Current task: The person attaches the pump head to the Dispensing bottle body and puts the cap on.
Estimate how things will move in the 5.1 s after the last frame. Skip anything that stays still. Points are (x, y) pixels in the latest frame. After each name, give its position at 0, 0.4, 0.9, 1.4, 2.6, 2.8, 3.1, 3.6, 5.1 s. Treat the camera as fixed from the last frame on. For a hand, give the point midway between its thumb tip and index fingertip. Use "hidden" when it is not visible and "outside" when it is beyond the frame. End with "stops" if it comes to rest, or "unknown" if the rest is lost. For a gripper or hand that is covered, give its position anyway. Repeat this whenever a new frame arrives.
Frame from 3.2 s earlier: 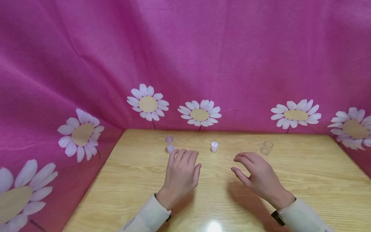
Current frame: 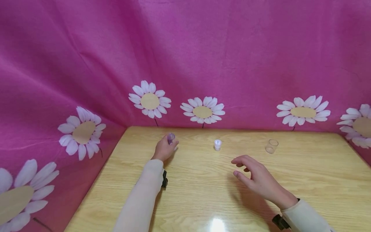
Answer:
clear dispensing bottle body: (172, 140) (171, 140) (174, 139) (181, 138) (195, 144) (200, 147) (204, 148) stops
left hand: (178, 140) (178, 142) (181, 138) (187, 138) (197, 143) (202, 146) (204, 148) (204, 149) (205, 151)
right hand: (233, 165) (231, 166) (232, 168) (234, 165) (236, 165) (237, 166) (237, 166) (236, 166) (229, 143)

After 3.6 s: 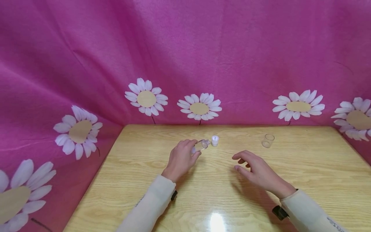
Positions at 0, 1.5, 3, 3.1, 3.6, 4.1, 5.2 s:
white pump head: (215, 140) (215, 140) (215, 140) (215, 140) (215, 140) (217, 138) (226, 147)
right hand: (233, 161) (226, 139) (216, 137) (215, 138) (215, 139) (218, 138) (226, 148)

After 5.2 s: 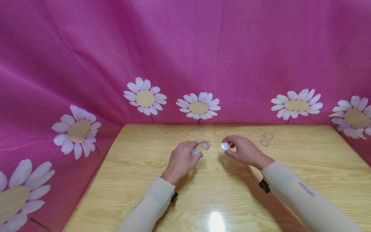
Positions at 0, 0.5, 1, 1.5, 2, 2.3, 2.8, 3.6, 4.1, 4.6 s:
left hand: (203, 147) (204, 147) (205, 148) (205, 149) (206, 149) (206, 149) (207, 149) (209, 151) stops

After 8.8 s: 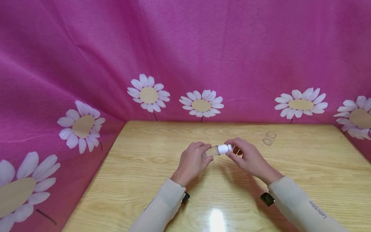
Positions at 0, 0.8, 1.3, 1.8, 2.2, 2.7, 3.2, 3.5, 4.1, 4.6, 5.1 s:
clear dispensing bottle body: (212, 151) (211, 152) (210, 152) (212, 153) (212, 155) (215, 154) (213, 151) (211, 145) (216, 140) (219, 143) (219, 143)
white pump head: (224, 149) (224, 149) (222, 149) (224, 150) (225, 152) (226, 150) (220, 143) (219, 139) (217, 129) (220, 134) (220, 134)
left hand: (214, 151) (213, 151) (212, 152) (214, 152) (215, 154) (219, 153) (217, 150) (217, 143) (220, 137) (221, 140) (221, 141)
right hand: (226, 148) (226, 145) (223, 148) (224, 149) (226, 151) (227, 149) (228, 150) (230, 151) (232, 154) (233, 155) (240, 155)

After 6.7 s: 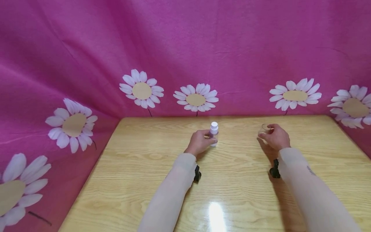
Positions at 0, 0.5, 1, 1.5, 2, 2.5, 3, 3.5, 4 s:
clear plastic cap: (264, 130) (260, 131) (257, 129) (253, 129) (236, 127) (229, 128) (228, 122) (224, 119) (217, 124)
right hand: (262, 130) (259, 130) (256, 129) (251, 128) (235, 128) (229, 129) (230, 122) (224, 118) (216, 125)

